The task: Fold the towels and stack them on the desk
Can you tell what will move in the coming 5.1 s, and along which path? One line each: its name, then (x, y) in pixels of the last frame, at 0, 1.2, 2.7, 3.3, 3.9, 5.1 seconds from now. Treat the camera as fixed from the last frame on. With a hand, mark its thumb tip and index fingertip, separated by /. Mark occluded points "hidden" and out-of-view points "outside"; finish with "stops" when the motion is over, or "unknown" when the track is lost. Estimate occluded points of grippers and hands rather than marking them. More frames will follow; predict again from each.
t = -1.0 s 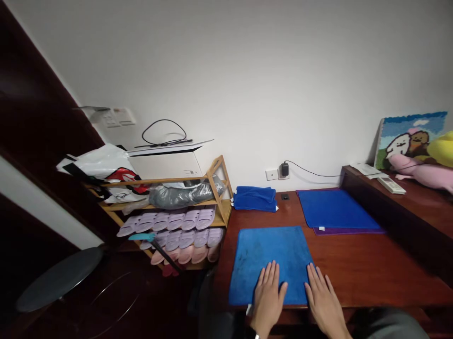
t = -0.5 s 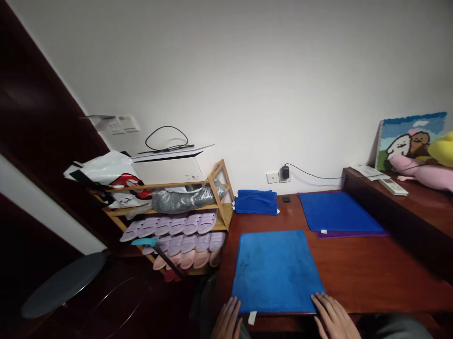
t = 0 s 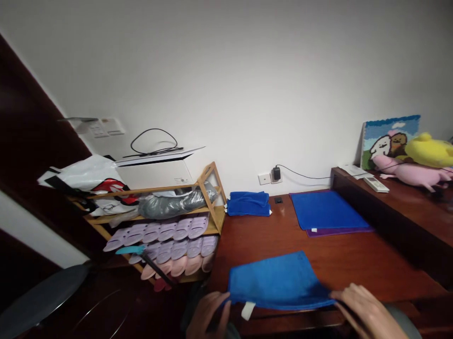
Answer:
light blue towel: (276, 282) (321, 194) (325, 208) stops
royal blue towel: (249, 202) (249, 202) (248, 204) (254, 191) (283, 243) (278, 262)
right hand: (342, 309)/(328, 297) (358, 199)/(351, 197) (260, 199)/(258, 197) (264, 165)/(256, 147) (272, 202)/(266, 193) (281, 224)/(273, 218)

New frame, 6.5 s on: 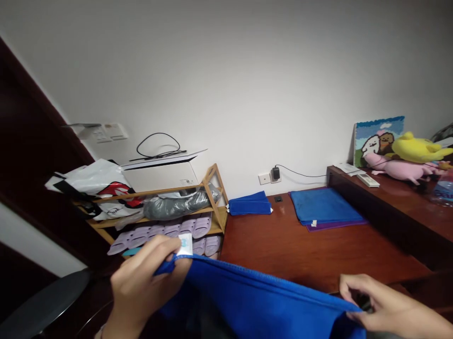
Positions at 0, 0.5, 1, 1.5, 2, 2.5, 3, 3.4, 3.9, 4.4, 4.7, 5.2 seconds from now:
royal blue towel: (255, 301) (252, 268) (302, 290) (288, 211) (290, 249) (295, 259) (291, 263) stops
left hand: (181, 249)/(186, 250) (143, 240)/(142, 238) (201, 242)/(198, 243) (203, 217)/(203, 214) (226, 291)/(229, 286) (218, 308)/(227, 302) (217, 302)/(223, 292) (239, 245)/(240, 236) stops

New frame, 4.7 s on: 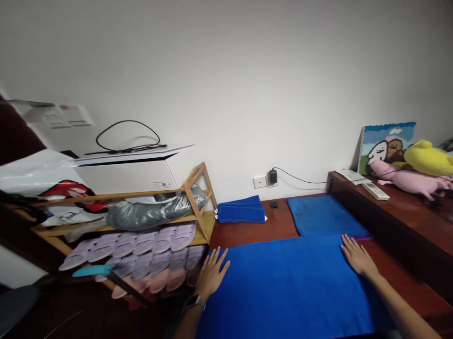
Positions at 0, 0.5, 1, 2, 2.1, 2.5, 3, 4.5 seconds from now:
right hand: (341, 247)/(341, 236) (298, 245)/(297, 232) (330, 248)/(330, 236) (278, 258)/(277, 245) (302, 253)/(300, 241) (350, 247)/(351, 238) (268, 261)/(267, 246) (295, 283)/(295, 264)

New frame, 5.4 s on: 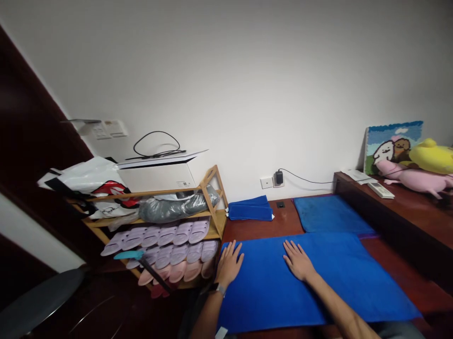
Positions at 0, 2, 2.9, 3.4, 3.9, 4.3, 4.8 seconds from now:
royal blue towel: (301, 280) (295, 278) (254, 287) (254, 292) (237, 284) (278, 272) (289, 247)
left hand: (241, 256)/(241, 246) (402, 302)/(406, 301) (206, 335)/outside (203, 332)/outside (187, 277)/(190, 273) (216, 210)/(215, 208) (245, 201)/(241, 198)
right hand: (284, 256)/(283, 244) (345, 225)/(342, 225) (225, 253)/(222, 250) (227, 243)/(228, 244) (273, 219)/(274, 218) (315, 203)/(314, 200) (349, 205)/(346, 202)

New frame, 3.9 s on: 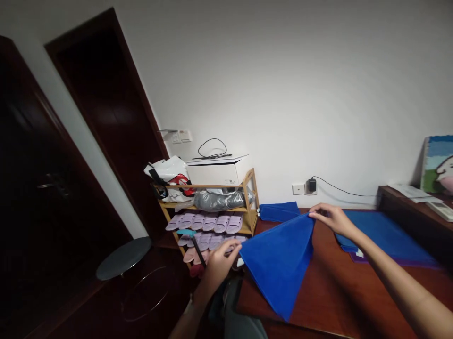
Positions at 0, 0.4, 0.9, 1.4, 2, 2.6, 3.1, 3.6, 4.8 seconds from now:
royal blue towel: (280, 258) (320, 249) (330, 232) (340, 234) (344, 242) (329, 267) (325, 273) (302, 270) (305, 276)
left hand: (239, 246)/(240, 245) (265, 197)/(262, 197) (289, 193)/(283, 192) (291, 193)/(286, 192) (286, 202)/(282, 200) (285, 210)/(284, 210) (303, 244)/(304, 237) (273, 262)/(270, 259) (306, 254)/(303, 243)
right hand: (311, 214)/(310, 215) (356, 202)/(354, 201) (395, 207)/(391, 206) (396, 206)/(394, 206) (419, 218)/(416, 217) (349, 206)/(350, 209) (331, 279)/(337, 270) (320, 258)/(317, 245) (322, 251)/(326, 241)

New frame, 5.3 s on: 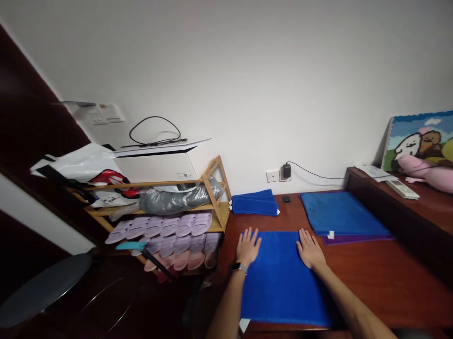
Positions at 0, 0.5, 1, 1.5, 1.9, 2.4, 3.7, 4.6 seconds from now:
left hand: (261, 240)/(258, 230) (250, 240)/(248, 230) (295, 245)/(292, 234) (254, 241)/(249, 231) (253, 241)/(249, 232) (293, 244)/(290, 233) (295, 250)/(293, 238) (254, 254)/(252, 241)
right hand: (298, 242)/(300, 231) (297, 244)/(297, 232) (298, 244)/(299, 231) (296, 241)/(299, 229) (300, 241)/(301, 229) (299, 241)/(300, 229) (298, 242)/(299, 230) (302, 258)/(304, 244)

